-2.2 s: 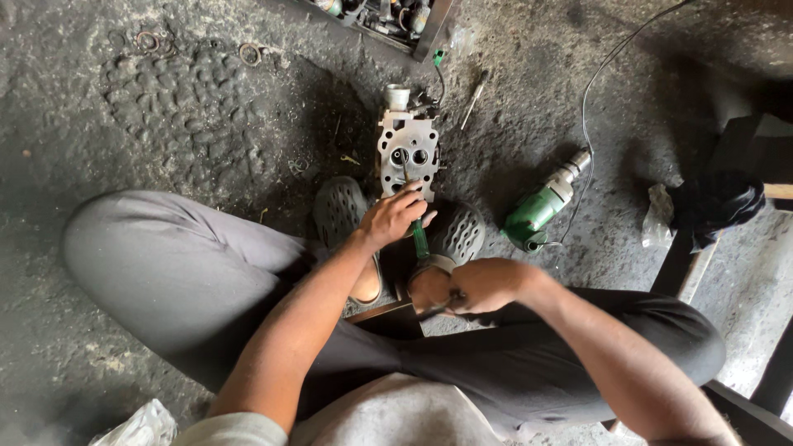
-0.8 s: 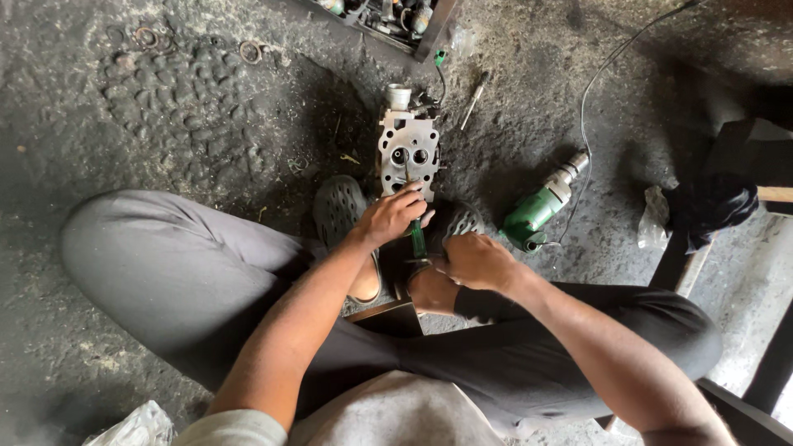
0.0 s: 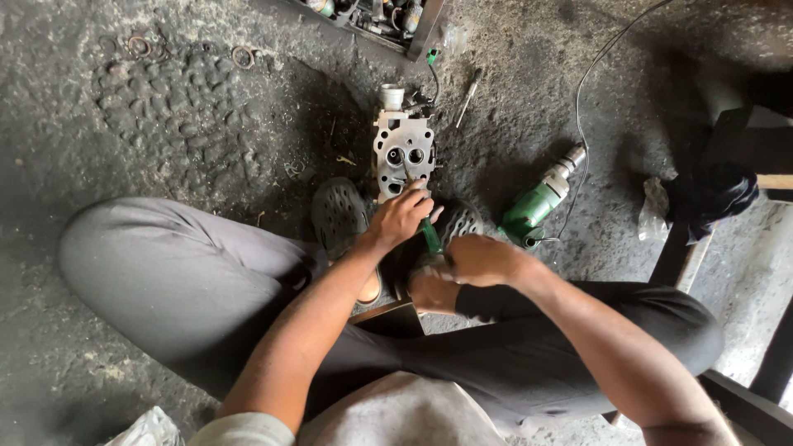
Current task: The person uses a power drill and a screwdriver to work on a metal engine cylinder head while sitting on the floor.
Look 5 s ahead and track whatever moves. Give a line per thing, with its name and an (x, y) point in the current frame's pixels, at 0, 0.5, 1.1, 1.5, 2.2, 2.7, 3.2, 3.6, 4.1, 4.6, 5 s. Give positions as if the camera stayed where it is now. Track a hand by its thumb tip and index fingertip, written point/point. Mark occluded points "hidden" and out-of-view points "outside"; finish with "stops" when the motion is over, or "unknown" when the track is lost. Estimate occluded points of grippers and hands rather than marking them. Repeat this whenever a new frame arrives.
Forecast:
green-handled screwdriver: (425, 222) (427, 215) (427, 221) (423, 223) (417, 227) (417, 227) (419, 225) (421, 224) (423, 217) (355, 132) (373, 128)
flat metal chisel: (436, 264) (444, 255) (455, 284) (434, 270) (426, 270) (433, 281) (437, 294) (439, 289) (438, 262) (457, 230) (475, 192)
left hand: (437, 208)/(427, 205) (438, 205)/(427, 204) (438, 206)/(427, 202) (429, 208)/(423, 204) (433, 217)/(417, 211) (431, 221)/(417, 214) (435, 219)/(421, 210) (436, 215)/(422, 208) (439, 209)/(428, 200) (373, 139)/(363, 125) (383, 130)/(374, 117)
right hand: (441, 276)/(459, 275) (438, 252)/(462, 254) (464, 285)/(473, 278) (452, 272)/(458, 274) (442, 273)/(444, 270) (436, 277)/(445, 276) (446, 271)/(458, 270) (446, 279)/(456, 276) (455, 259)/(461, 256) (462, 232)/(476, 223) (476, 201)/(493, 189)

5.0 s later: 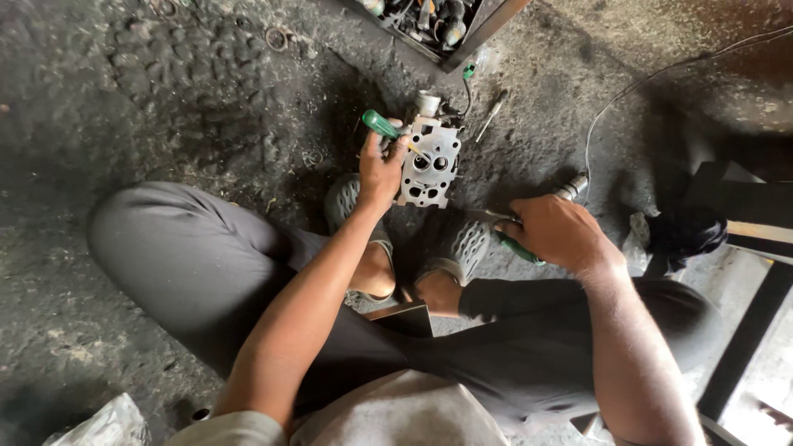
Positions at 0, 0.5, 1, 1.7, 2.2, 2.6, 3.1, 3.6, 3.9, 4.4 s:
flat metal chisel: (494, 216) (484, 209) (463, 201) (371, 306) (295, 327) (398, 72) (378, 74) (380, 72) (378, 84) (372, 110)
left hand: (404, 138)/(396, 123) (398, 133)/(391, 120) (405, 140)/(399, 127) (399, 142)/(394, 129) (396, 140)/(394, 127) (407, 143)/(405, 133) (404, 137)/(397, 121) (406, 136)/(399, 119) (406, 138)/(397, 121) (409, 154)/(405, 134)
right hand: (497, 226)/(511, 215) (494, 221)/(509, 211) (487, 211)/(498, 224) (363, 328)/(370, 310) (407, 315)/(416, 296) (417, 109)/(436, 98) (399, 113)/(418, 108) (400, 120)/(417, 124) (397, 118)/(412, 119) (401, 142)/(421, 147)

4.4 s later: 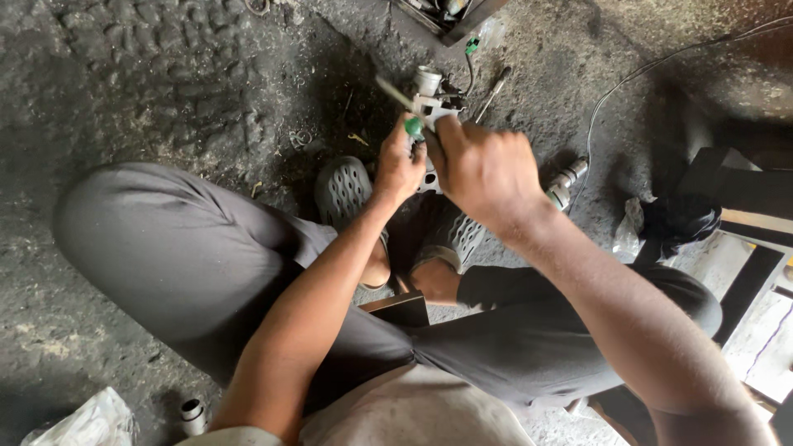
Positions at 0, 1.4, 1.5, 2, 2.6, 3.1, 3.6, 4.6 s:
green-handled screwdriver: (415, 133) (430, 119) (431, 114) (447, 109) (458, 127) (409, 143) (419, 215) (421, 213)
flat metal chisel: (401, 99) (436, 100) (433, 87) (465, 74) (490, 112) (474, 144) (415, 271) (423, 262)
left hand: (424, 146)/(422, 125) (443, 129)/(430, 101) (443, 122)/(437, 102) (450, 123)/(444, 111) (450, 138)/(455, 128) (428, 150)/(424, 140) (435, 205)/(436, 180) (440, 204)/(440, 184)
right hand: (432, 137)/(452, 142) (453, 119)/(464, 129) (458, 116)/(465, 124) (487, 97)/(494, 107) (507, 146)/(513, 157) (489, 179)/(499, 186) (441, 284)/(454, 273) (438, 289)/(460, 268)

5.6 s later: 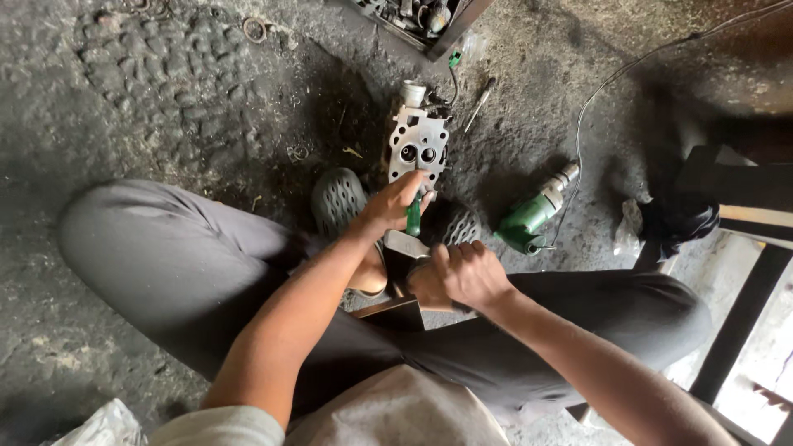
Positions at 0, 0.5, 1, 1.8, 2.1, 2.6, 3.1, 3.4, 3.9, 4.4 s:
green-handled screwdriver: (415, 204) (408, 196) (414, 199) (412, 205) (398, 181) (381, 125) (476, 110) stops
flat metal chisel: (411, 247) (408, 241) (414, 240) (416, 248) (418, 239) (505, 149) (514, 83) stops
green power drill: (532, 216) (532, 216) (532, 216) (532, 216) (532, 216) (532, 216) (532, 216) (536, 215) (484, 257) (467, 229)
left hand: (432, 193)/(428, 173) (427, 183)/(423, 173) (433, 186)/(429, 165) (400, 189)/(423, 175) (413, 171)/(410, 162) (395, 131)/(384, 122) (427, 123)/(421, 102) (413, 145)/(401, 141) (451, 182)/(457, 205) (452, 169)/(457, 176)
right hand: (430, 261)/(445, 254) (427, 258)/(446, 257) (441, 247)/(448, 249) (438, 256)/(450, 250) (442, 251)/(452, 250) (497, 173)/(515, 170) (489, 220)/(493, 202) (500, 253)/(515, 221) (535, 321)/(514, 230) (509, 277)/(495, 209)

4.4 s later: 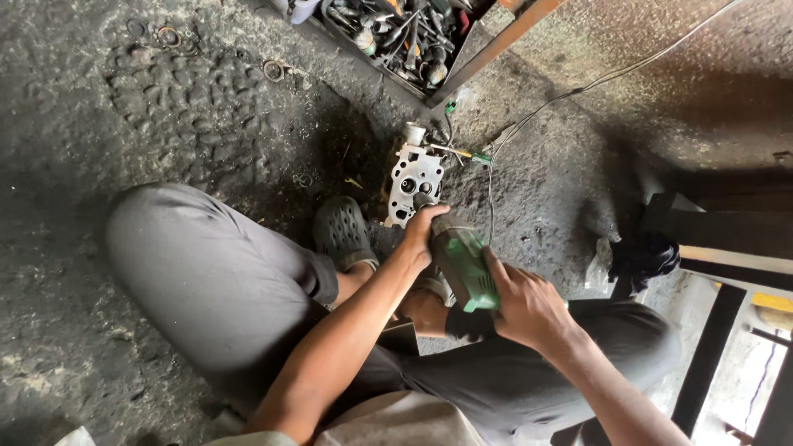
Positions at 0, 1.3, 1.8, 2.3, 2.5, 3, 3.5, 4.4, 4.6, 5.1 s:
green power drill: (463, 260) (502, 292) (517, 294) (516, 277) (515, 276) (504, 282) (471, 292) stops
wire cup brush attachment: hidden hidden (332, 30) (330, 8) (340, 34) (420, 211) (418, 222) hidden hidden hidden
left hand: (448, 206)/(453, 213) (395, 145)/(399, 150) (352, 55)/(334, 33) (350, 35)/(335, 6) (348, 29)/(319, 0) (432, 229)/(416, 200) (434, 229)/(416, 217) (435, 234)/(431, 234) (435, 227)/(430, 227) (423, 221)/(424, 233)
right hand: (502, 307)/(489, 242) (502, 334)/(480, 284) (509, 336)/(496, 292) (514, 336)/(492, 283) (502, 325)/(485, 278) (490, 331)/(467, 281) (506, 342)/(482, 292) (506, 351)/(479, 298) stops

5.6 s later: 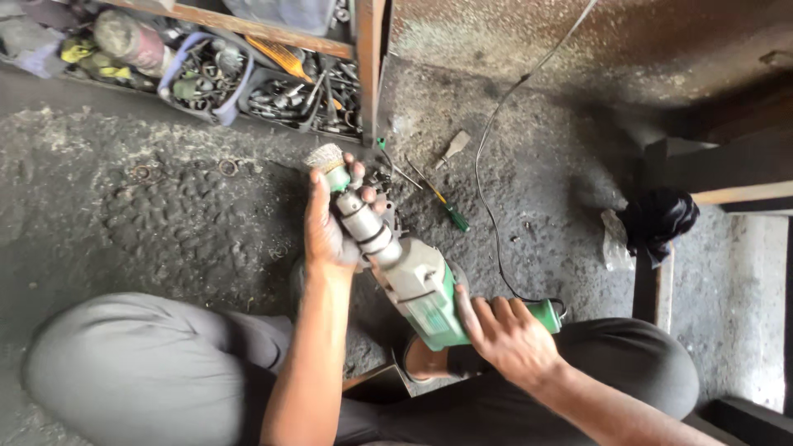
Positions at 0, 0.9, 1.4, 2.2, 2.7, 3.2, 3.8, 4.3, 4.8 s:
wire cup brush attachment: (330, 166) (285, 151) (283, 141) (304, 149) (300, 148) (304, 147) (318, 156) (351, 154) (348, 169)
left hand: (313, 174)/(346, 161) (270, 164)/(304, 146) (272, 162)/(303, 133) (296, 162)/(324, 143) (292, 161)/(324, 142) (294, 162)/(326, 143) (315, 171)/(341, 148) (372, 192)/(385, 187) (388, 204)/(380, 204)
right hand: (485, 330)/(462, 283) (485, 322)/(470, 286) (486, 319)/(472, 294) (486, 329)/(470, 302) (483, 325)/(471, 302) (483, 331)/(469, 305) (481, 329)/(471, 306) (486, 326)/(466, 296) (491, 313)/(463, 285)

